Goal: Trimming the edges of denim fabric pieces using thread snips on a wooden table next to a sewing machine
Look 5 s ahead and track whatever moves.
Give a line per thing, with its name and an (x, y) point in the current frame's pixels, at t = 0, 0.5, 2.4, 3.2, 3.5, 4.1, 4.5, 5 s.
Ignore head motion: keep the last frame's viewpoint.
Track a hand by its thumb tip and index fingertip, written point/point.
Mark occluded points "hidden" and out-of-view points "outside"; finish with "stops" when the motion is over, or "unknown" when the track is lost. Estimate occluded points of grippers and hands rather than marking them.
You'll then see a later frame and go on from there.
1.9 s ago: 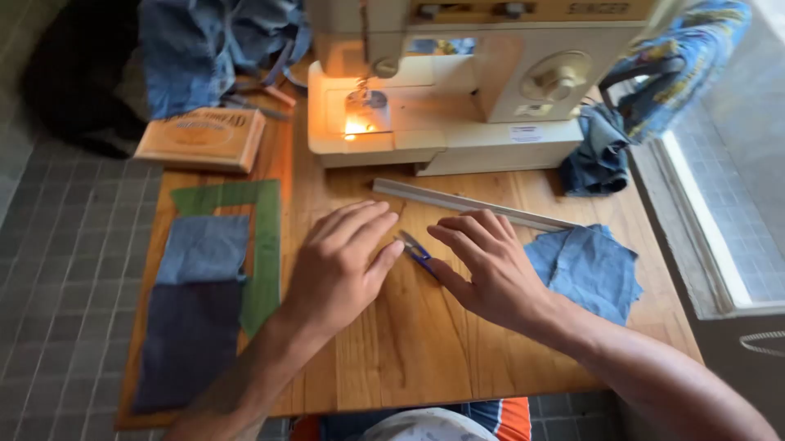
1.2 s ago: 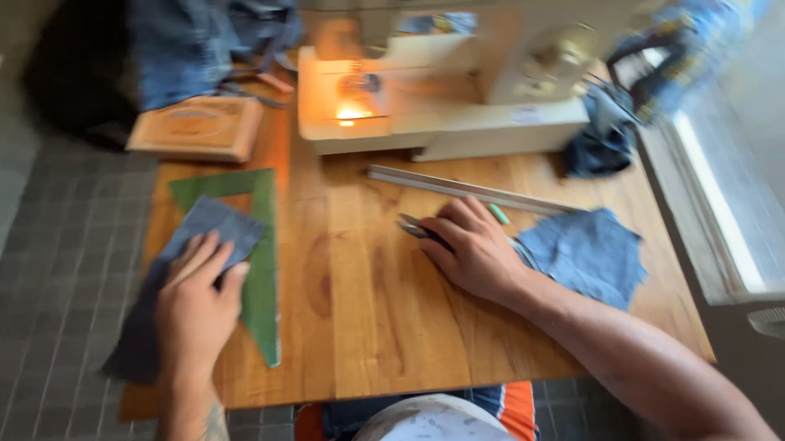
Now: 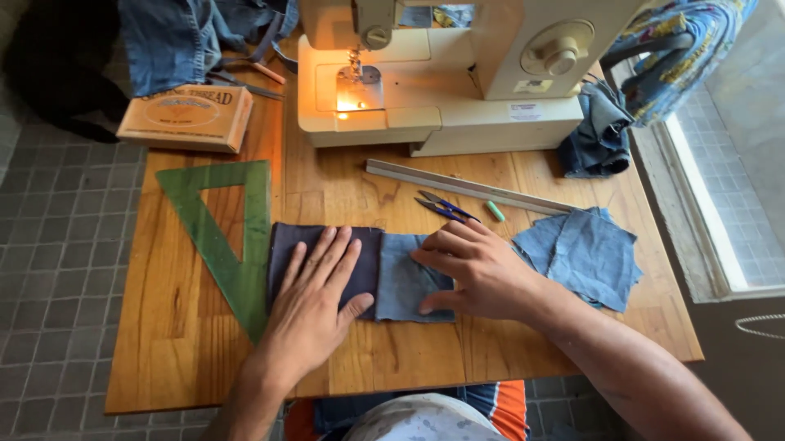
purple and light blue patchwork fabric piece: (363, 274) (364, 277) (337, 225) stops
blue thread snips: (446, 208) (446, 208) (446, 208) (441, 197) (466, 181) (456, 208) stops
long dark denim strip with folded edges: hidden hidden hidden (395, 285) (373, 278) (377, 273) (383, 287) (389, 296)
left hand: (373, 296)/(358, 240) (374, 313)/(352, 246) (381, 433)/(363, 439) (435, 239)/(426, 222) (417, 208)/(410, 206) (383, 178)/(379, 170) (388, 190)/(387, 185) (408, 203)/(409, 204)
right hand: (417, 310)/(413, 256) (444, 300)/(440, 243) (447, 404)/(439, 400) (453, 205)/(458, 195) (462, 190)/(472, 181) (477, 219)/(465, 200) (444, 227)/(451, 201) (432, 226)/(438, 206)

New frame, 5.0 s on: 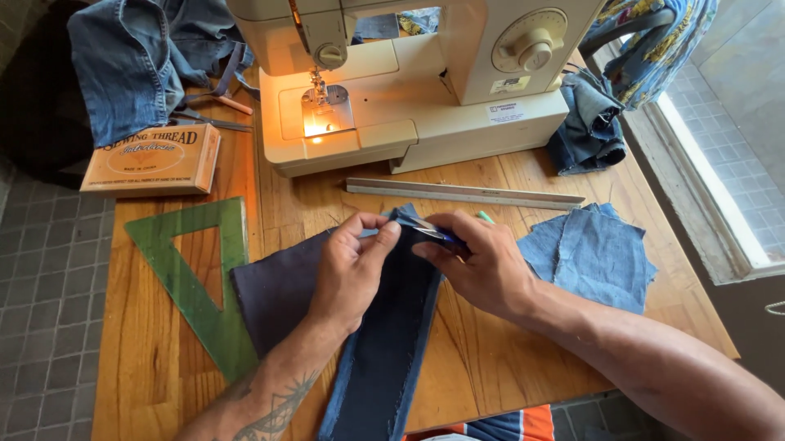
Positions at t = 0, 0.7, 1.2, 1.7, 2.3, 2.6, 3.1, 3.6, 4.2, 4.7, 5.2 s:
blue thread snips: (439, 236) (454, 210) (435, 222) (426, 239) (424, 246) (425, 246) (425, 242) (423, 244) (423, 246) (454, 237) (478, 190)
long dark denim strip with folded edges: (385, 331) (398, 333) (387, 334) (385, 333) (388, 336) (388, 336) (388, 337) (387, 337) (389, 338) (401, 339) (399, 342)
left hand: (393, 227)/(395, 227) (414, 240)/(410, 237) (406, 235)/(390, 224) (404, 237)/(387, 232) (409, 247)/(395, 243) (410, 249)/(398, 245) (408, 248)/(394, 240) (408, 249)/(392, 238) (409, 253)/(395, 242) (425, 255)/(411, 246) (419, 261)/(416, 263)
right hand: (421, 249)/(425, 226) (426, 222)/(430, 226) (444, 222)/(429, 230) (436, 245)/(443, 274) (435, 248)/(448, 278) (434, 246)/(452, 275) (439, 243)/(452, 273) (435, 246)/(450, 276) (435, 247)/(450, 277) (429, 246)/(433, 242) (453, 201)/(454, 208)

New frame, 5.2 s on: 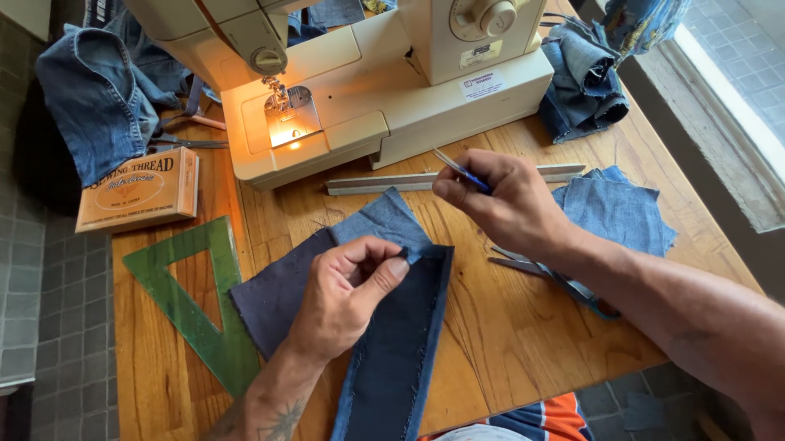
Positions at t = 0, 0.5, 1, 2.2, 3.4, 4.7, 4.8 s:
blue thread snips: (465, 173) (445, 221) (446, 227) (423, 232) (502, 140) (440, 219) (431, 237)
long dark denim strip with folded edges: (395, 345) (396, 340) (399, 341) (396, 341) (420, 214) (467, 200) (468, 201)
left hand: (407, 258)/(406, 260) (397, 248)/(400, 255) (394, 241)/(396, 247) (388, 240)/(395, 246) (332, 243)/(324, 217) (376, 243)/(370, 236) (374, 243)/(369, 235)
right hand: (435, 190)/(439, 197) (410, 238)/(414, 242) (414, 239)/(416, 245) (422, 245)/(434, 241) (515, 165)/(534, 152) (428, 237)/(433, 226) (424, 251)/(433, 237)

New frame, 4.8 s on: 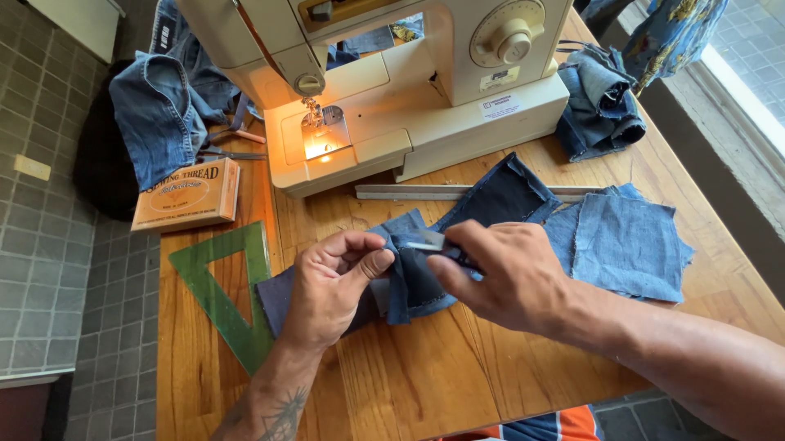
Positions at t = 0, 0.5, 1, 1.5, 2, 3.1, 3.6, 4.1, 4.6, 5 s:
blue thread snips: (442, 247) (425, 258) (425, 263) (428, 262) (441, 251) (423, 261) (425, 264) (423, 268) (426, 269) (420, 275)
long dark denim strip with folded edges: (478, 216) (469, 225) (470, 227) (468, 228) (473, 224) (466, 227) stops
right hand: (434, 260)/(443, 247) (428, 273)/(444, 265) (432, 274)/(447, 268) (433, 274)/(449, 267) (436, 264)/(445, 248) (431, 275)/(425, 261) (429, 279)/(430, 266) (429, 281)/(429, 272) (429, 283)/(432, 270) (426, 290)/(426, 283)

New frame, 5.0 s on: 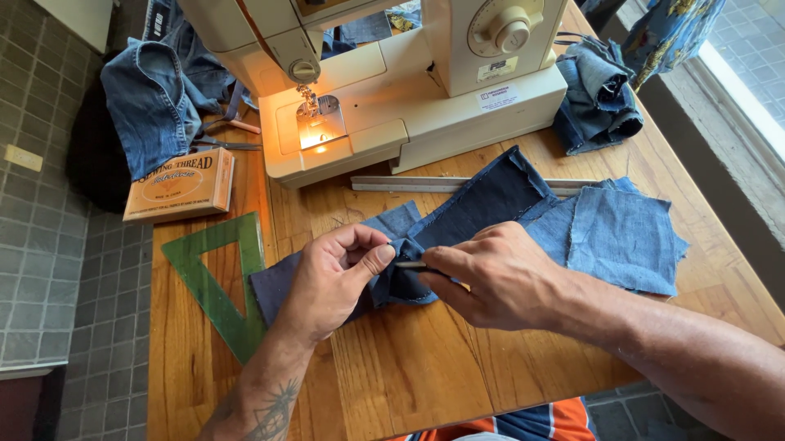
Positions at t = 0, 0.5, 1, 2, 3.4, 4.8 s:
blue thread snips: (417, 266) (424, 235) (436, 226) (416, 255) (422, 260) (418, 241)
long dark denim strip with folded edges: (461, 220) (474, 200) (482, 195) (461, 218) (463, 216) (476, 200)
right hand: (422, 281)/(423, 274) (403, 252)/(405, 255) (414, 242)/(415, 250) (421, 269)/(414, 249) (425, 270)/(424, 251) (406, 261)/(411, 259)

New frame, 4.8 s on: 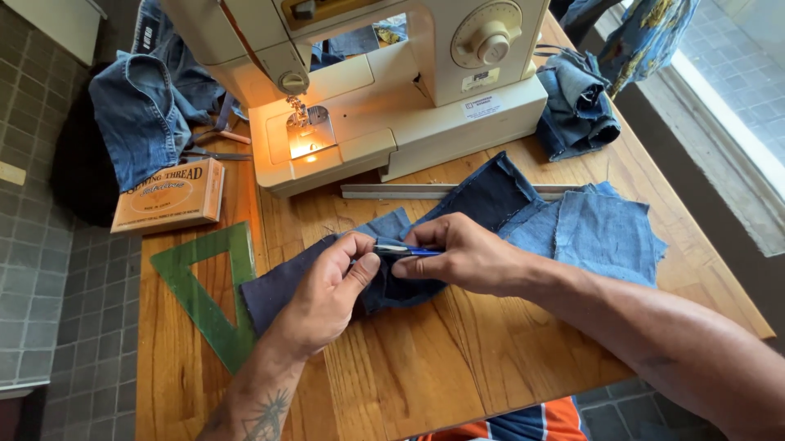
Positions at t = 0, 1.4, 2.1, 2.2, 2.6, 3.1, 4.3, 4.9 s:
blue thread snips: (408, 250) (424, 245) (407, 269) (404, 270) (428, 369) (427, 376) (432, 325) (432, 331)
long dark denim strip with folded edges: (464, 208) (440, 218) (437, 229) (433, 227) (439, 284) stops
left hand: (377, 255)/(382, 266) (389, 252)/(393, 257) (383, 257)/(388, 263) (385, 265)/(390, 271) (401, 365)/(406, 370) (400, 374)/(404, 382) (390, 379)/(401, 380) (396, 370)/(396, 376)
right hand: (397, 269)/(402, 267) (412, 258)/(413, 240) (403, 275)/(399, 264) (404, 280)/(400, 268) (444, 361)/(454, 411) (439, 370)/(459, 414) (403, 344)/(417, 354) (401, 351)/(415, 363)

